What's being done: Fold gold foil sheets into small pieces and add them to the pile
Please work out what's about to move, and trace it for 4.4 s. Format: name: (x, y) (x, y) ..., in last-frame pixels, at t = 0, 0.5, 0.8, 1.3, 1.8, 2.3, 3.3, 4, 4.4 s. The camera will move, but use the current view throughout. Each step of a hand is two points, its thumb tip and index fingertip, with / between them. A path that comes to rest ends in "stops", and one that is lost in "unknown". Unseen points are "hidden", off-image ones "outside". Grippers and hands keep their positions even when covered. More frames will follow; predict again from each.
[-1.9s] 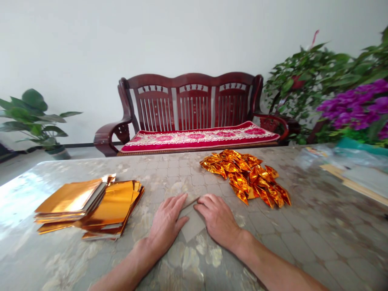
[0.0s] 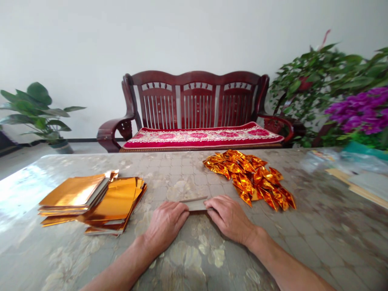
left hand: (187, 212)/(187, 215) (185, 208)/(182, 213) (184, 206)/(180, 211) (182, 207)/(180, 210) (182, 207)/(180, 211) (182, 207)/(178, 208) (179, 204)/(177, 207) (180, 204)/(182, 207) (183, 216)/(189, 210)

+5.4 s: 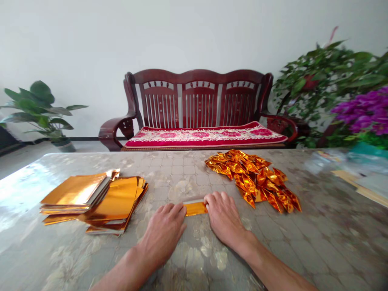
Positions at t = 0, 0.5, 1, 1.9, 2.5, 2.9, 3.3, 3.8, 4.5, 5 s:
left hand: (182, 223)/(188, 212) (191, 234)/(196, 222) (186, 234)/(192, 229) (189, 216)/(187, 221) (186, 211)/(186, 200) (185, 211)/(188, 204) (185, 211)/(188, 205) (185, 211)/(188, 206) (186, 213)/(189, 205) (185, 214)/(189, 201)
right hand: (211, 204)/(207, 205) (213, 201)/(212, 203) (201, 215)/(202, 217) (204, 213)/(204, 218) (198, 216)/(200, 219) (196, 215)/(197, 217) (197, 210)/(198, 214) stops

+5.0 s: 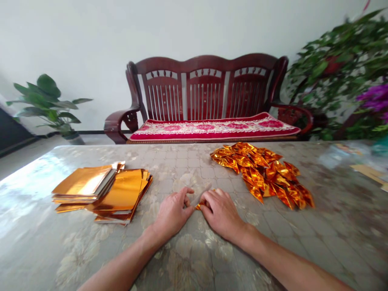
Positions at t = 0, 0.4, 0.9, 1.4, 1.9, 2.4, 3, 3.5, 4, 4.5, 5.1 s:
left hand: (190, 207)/(193, 194) (187, 218)/(198, 216) (188, 224)/(200, 214) (189, 223)/(199, 217) (189, 220)/(199, 216) (190, 221)/(200, 216) (190, 221)/(199, 218) (190, 220)/(198, 219) (192, 220)/(198, 218) (197, 221)/(202, 219) (203, 233)/(210, 221)
right hand: (203, 205)/(203, 206) (203, 203)/(203, 206) (206, 203)/(205, 206) (207, 203)/(206, 205) (206, 203)/(206, 205) (209, 200)/(211, 205) (209, 203)/(213, 208) (211, 201)/(213, 206) (208, 201)/(210, 203) (210, 202)/(211, 204) (209, 204)/(209, 209)

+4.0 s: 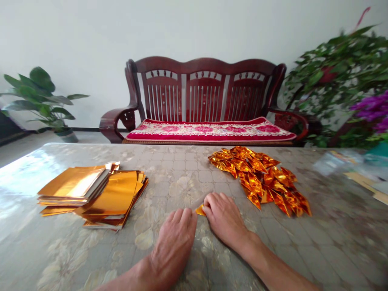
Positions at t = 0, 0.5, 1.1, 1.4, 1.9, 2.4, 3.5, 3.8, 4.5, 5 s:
left hand: (188, 226)/(195, 223) (193, 227)/(199, 224) (199, 240)/(206, 226) (201, 243)/(204, 238) (198, 246)/(202, 238) (197, 247)/(202, 233) (199, 241)/(206, 226) (204, 240)/(208, 221) (201, 232)/(202, 225) (201, 222)/(203, 221)
right hand: (205, 205)/(207, 208) (207, 207)/(208, 209) (206, 210)/(206, 214) (209, 208)/(203, 212) (206, 206)/(199, 209) (203, 207)/(196, 212) (211, 205)/(204, 205) (218, 209)/(216, 211) (218, 200)/(217, 198) (212, 201)/(213, 200)

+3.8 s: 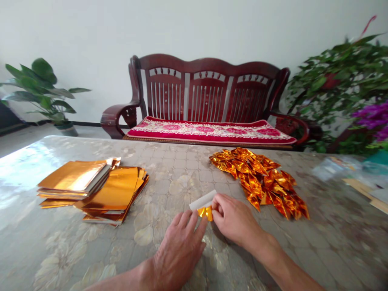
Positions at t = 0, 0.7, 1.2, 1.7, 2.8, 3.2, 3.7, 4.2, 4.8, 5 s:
gold foil sheet with grey backing: (204, 208) (202, 203) (205, 207) (206, 210) (207, 216) (206, 216) (204, 218) stops
left hand: (203, 239)/(208, 221) (201, 231)/(202, 224) (201, 221)/(203, 220) (204, 224)/(209, 218) (205, 227)/(209, 215) (203, 230)/(207, 216) (203, 231)/(203, 216) (203, 231)/(203, 215) (204, 231)/(205, 202) (204, 232)/(205, 204)
right hand: (218, 210)/(216, 211) (218, 201)/(217, 198) (212, 201)/(213, 200) (214, 202)/(211, 201) (211, 203)/(208, 206) (207, 203)/(205, 206) (206, 205)/(206, 211) stops

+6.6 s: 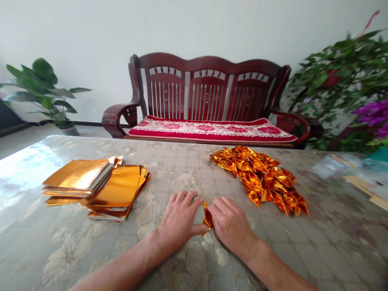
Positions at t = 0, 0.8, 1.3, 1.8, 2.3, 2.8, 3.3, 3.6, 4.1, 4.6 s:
right hand: (212, 209)/(212, 217) (211, 211)/(210, 217) (211, 210)/(210, 218) (211, 210)/(210, 217) (213, 206)/(209, 210) (216, 201)/(207, 195) (214, 199)/(213, 198) (214, 204)/(214, 201) (216, 209)/(212, 205) (214, 210)/(209, 208)

